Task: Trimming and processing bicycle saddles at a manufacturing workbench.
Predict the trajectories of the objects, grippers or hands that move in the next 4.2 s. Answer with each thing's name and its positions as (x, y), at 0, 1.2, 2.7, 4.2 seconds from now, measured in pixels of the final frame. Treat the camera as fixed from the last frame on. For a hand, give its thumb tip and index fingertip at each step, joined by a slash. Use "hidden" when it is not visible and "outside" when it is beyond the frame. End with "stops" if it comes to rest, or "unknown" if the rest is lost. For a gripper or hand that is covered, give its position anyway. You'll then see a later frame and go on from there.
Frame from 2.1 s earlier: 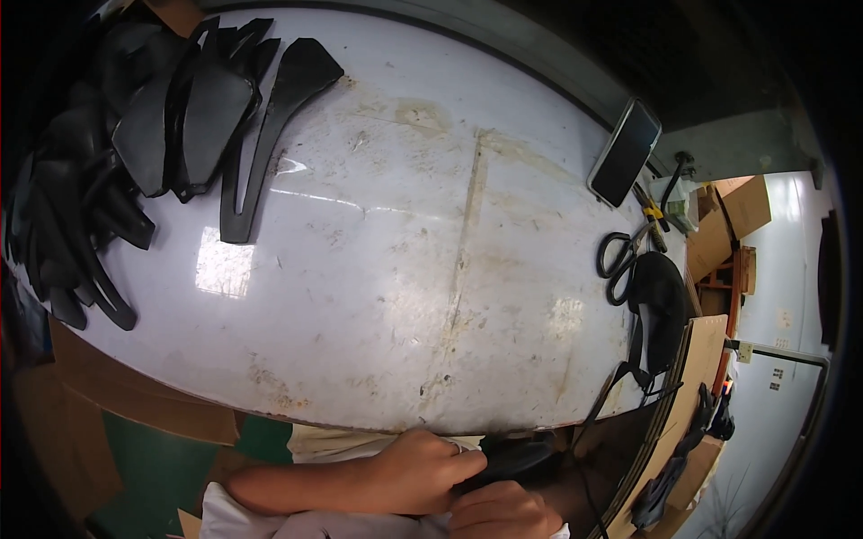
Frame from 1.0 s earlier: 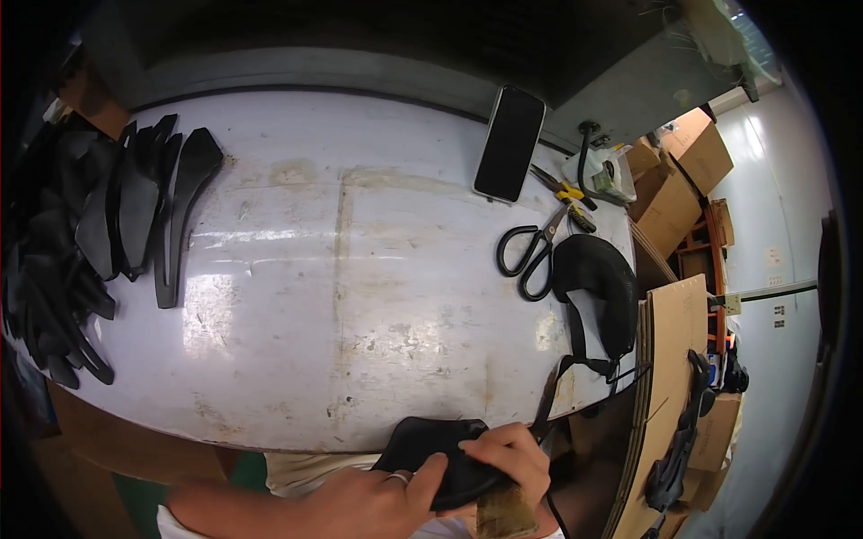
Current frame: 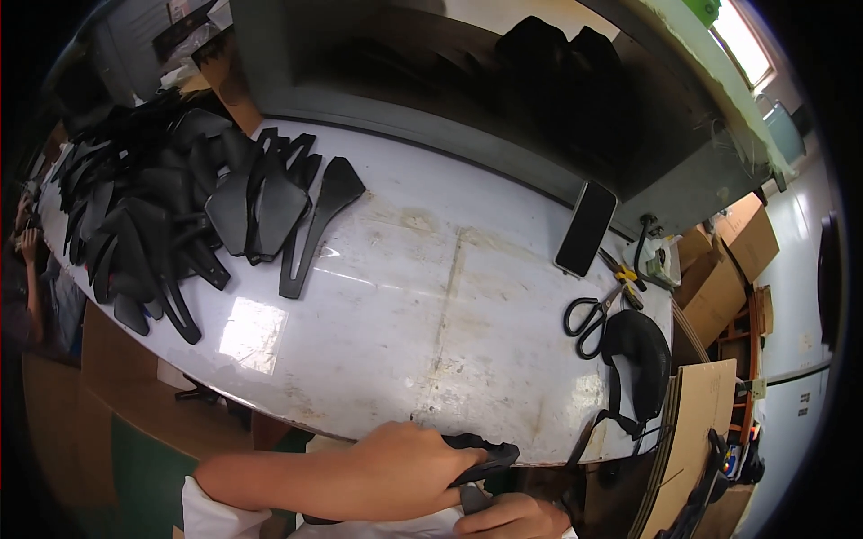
black bicycle saddle: (475, 461) (466, 451) (457, 468) (506, 445)
scraper blade with tape-wrapped handle: (475, 500) (490, 470) (462, 503) (504, 477)
left hand: (467, 489)/(480, 453) (464, 484)/(476, 448) outside/(420, 498) (437, 528)/(472, 466)

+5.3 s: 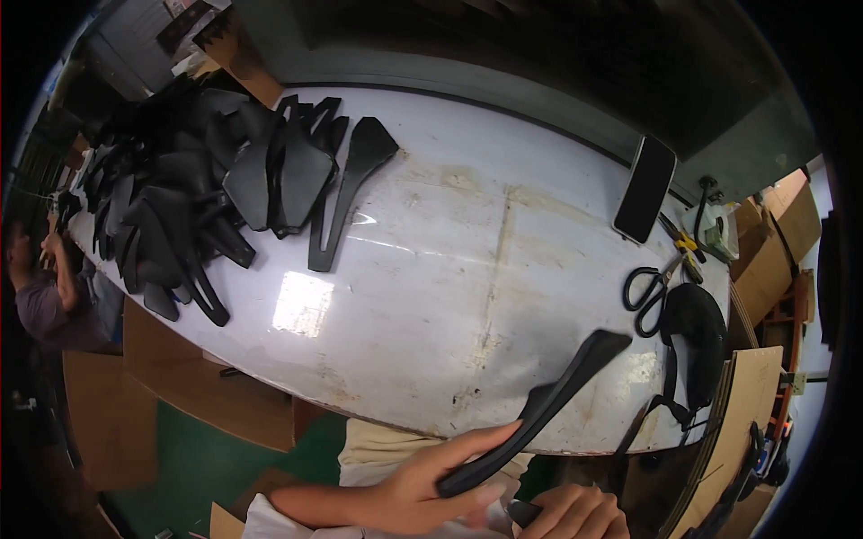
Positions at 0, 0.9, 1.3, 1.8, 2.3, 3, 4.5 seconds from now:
black bicycle saddle: (546, 402) (463, 458) (464, 463) (461, 467) (456, 468) (440, 466) (430, 460)
scraper blade with tape-wrapped handle: (523, 513) (472, 455) (472, 452) (477, 460) (495, 418) (600, 426) (547, 453)
left hand: (494, 491)/(511, 433) (489, 465)/(497, 443) (486, 472)/(503, 447) (486, 469)/(498, 447) (477, 467)/(497, 447) (468, 465)/(486, 442) (462, 451)/(472, 450)
right hand: outside outside outside outside (550, 511)/(544, 504) (568, 484)/(544, 492) outside/(530, 530)

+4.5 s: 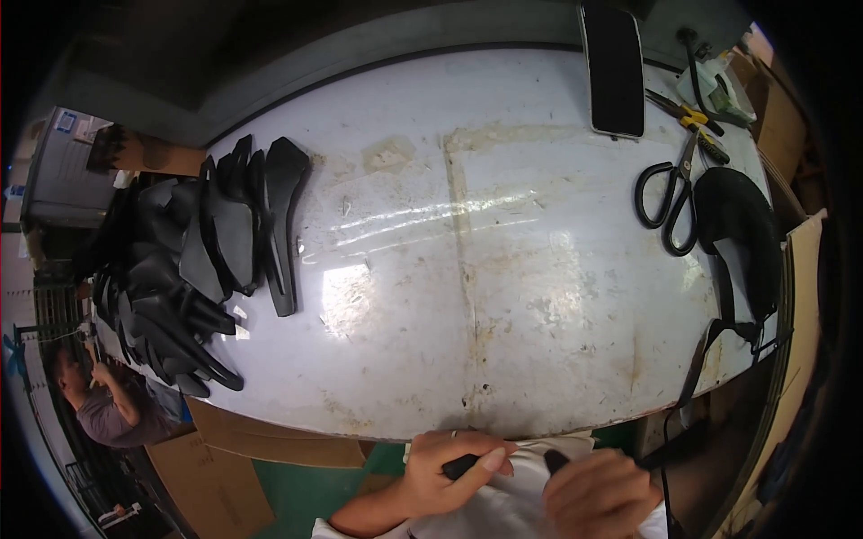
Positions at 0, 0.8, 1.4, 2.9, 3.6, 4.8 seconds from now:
black bicycle saddle: (460, 466) (451, 484) (456, 423) (500, 477) (566, 468) hidden
scraper blade with tape-wrapped handle: (561, 465) (580, 316) stops
matte black slotted saddle cover: (233, 226) (233, 226) (233, 226) (233, 226) (233, 226) (271, 220)
left hand: (493, 450)/(505, 446) outside/(329, 509) (504, 484)/(425, 365) (490, 463)/(492, 424) (536, 498)/(541, 475) (315, 297)/(271, 266)
right hand: outside/(562, 538) (511, 483)/(519, 457) (510, 475)/(517, 450) (523, 441)/(515, 427) (581, 475)/(567, 452) (616, 395)/(598, 373)

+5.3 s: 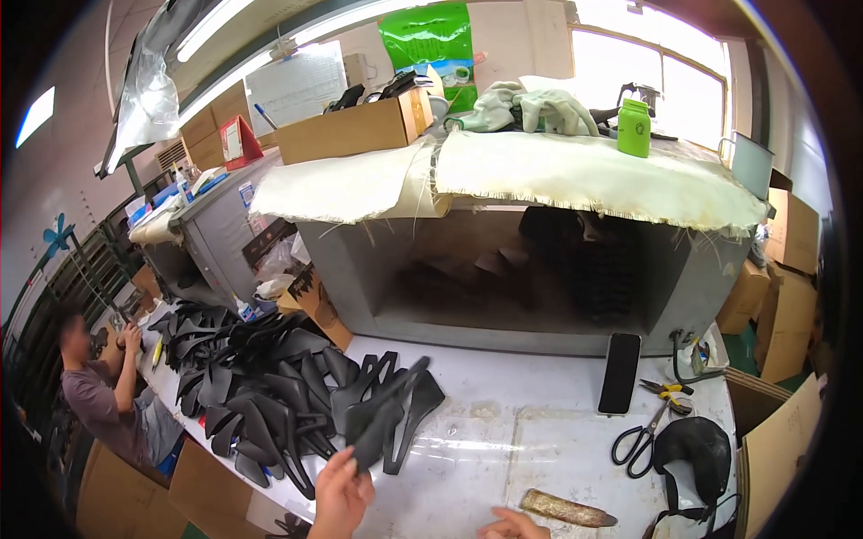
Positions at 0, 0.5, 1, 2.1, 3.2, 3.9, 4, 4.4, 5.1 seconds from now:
matte black slotted saddle cover: (382, 418) (531, 498) (561, 475) (405, 449) (366, 468) (419, 526) (431, 529) (538, 512) (526, 522)
glossy black saddle base: hidden hidden hidden hidden (490, 453) (504, 532) (496, 537) (523, 499) (523, 499)
left hand: (352, 467)/(352, 449) (469, 369)/(467, 361) (444, 296)/(444, 292) (404, 438)/(427, 437) (356, 426)/(387, 430) (424, 500)/(435, 532) (434, 507)/outside (515, 534)/(519, 495) outside/(504, 502)
right hand: (484, 537)/(494, 505) (586, 486)/(587, 480) (615, 468)/(610, 468) (569, 260)/(569, 256) (545, 386)/(540, 401) outside/(501, 528) outside outside/(546, 494) outside/(532, 510)

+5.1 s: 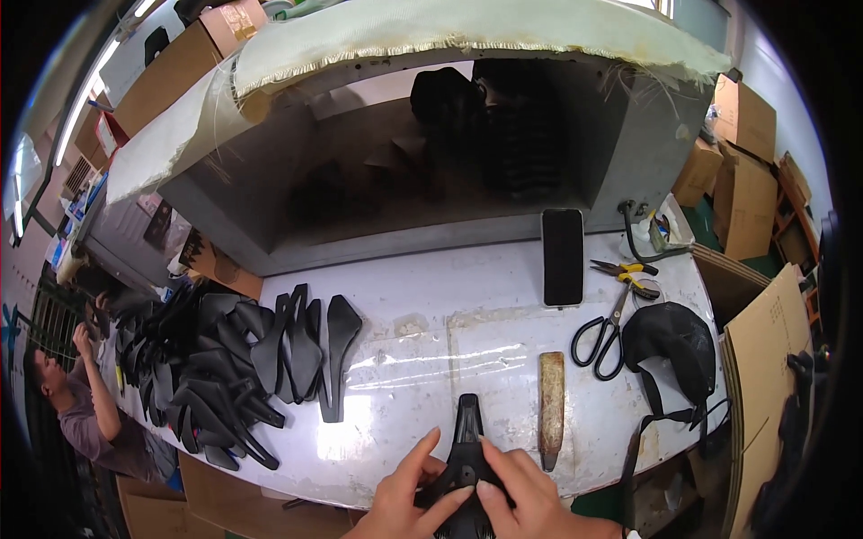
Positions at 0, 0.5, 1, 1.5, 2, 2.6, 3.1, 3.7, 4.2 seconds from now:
matte black slotted saddle cover: (464, 478) (455, 490) (450, 493) (468, 478) (470, 459) (465, 463) (467, 454) (489, 453) (486, 458)
glossy black saddle base: (468, 442) (468, 442) (468, 442) (468, 442) (464, 446) (459, 438) (459, 446) (460, 456) (460, 466)
left hand: (462, 486)/(447, 442) (451, 506)/(443, 461) (455, 510)/(447, 458) (465, 507)/(463, 465) (455, 449)/(460, 414) (452, 467)/(456, 427) (463, 457)/(455, 425) (476, 443)/(472, 391) (470, 434)/(463, 389)
right hand: (480, 492)/(481, 449) (467, 490)/(474, 471) (471, 488)/(464, 458) (485, 476)/(485, 458) (494, 453)/(488, 429) (485, 466)/(482, 436) (479, 481)/(482, 433) (518, 514)/(503, 473) outside/(487, 529)

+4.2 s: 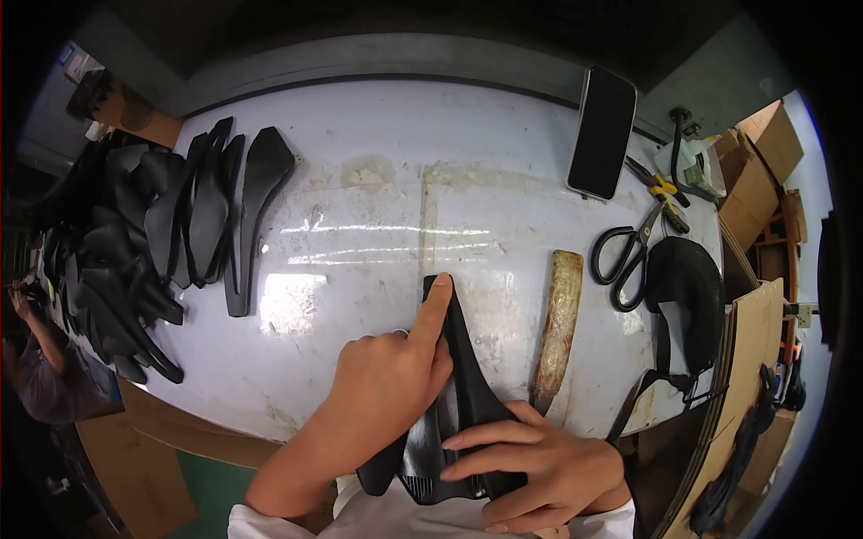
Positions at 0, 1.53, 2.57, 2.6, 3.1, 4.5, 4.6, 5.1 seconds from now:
matte black slotted saddle cover: (461, 398) (445, 392) (438, 385) (438, 385) (396, 465) (470, 499) stops
glossy black saddle base: (434, 431) (447, 385) (436, 378) (437, 379) (388, 446) (473, 483) stops
left hand: (437, 351)/(436, 282) (422, 489)/(441, 476) (434, 499)/(415, 419) (435, 498)/(415, 416) (358, 448)/(385, 436) (453, 524)/(453, 515) (451, 525)/(452, 517) (450, 530)/(440, 521)
right hand: (504, 525)/(462, 517) (460, 492)/(481, 423) (449, 487)/(474, 420) (450, 485)/(475, 419) outside/(455, 504) (487, 452)/(462, 458) (484, 453)/(464, 455) (479, 499)/(462, 493)

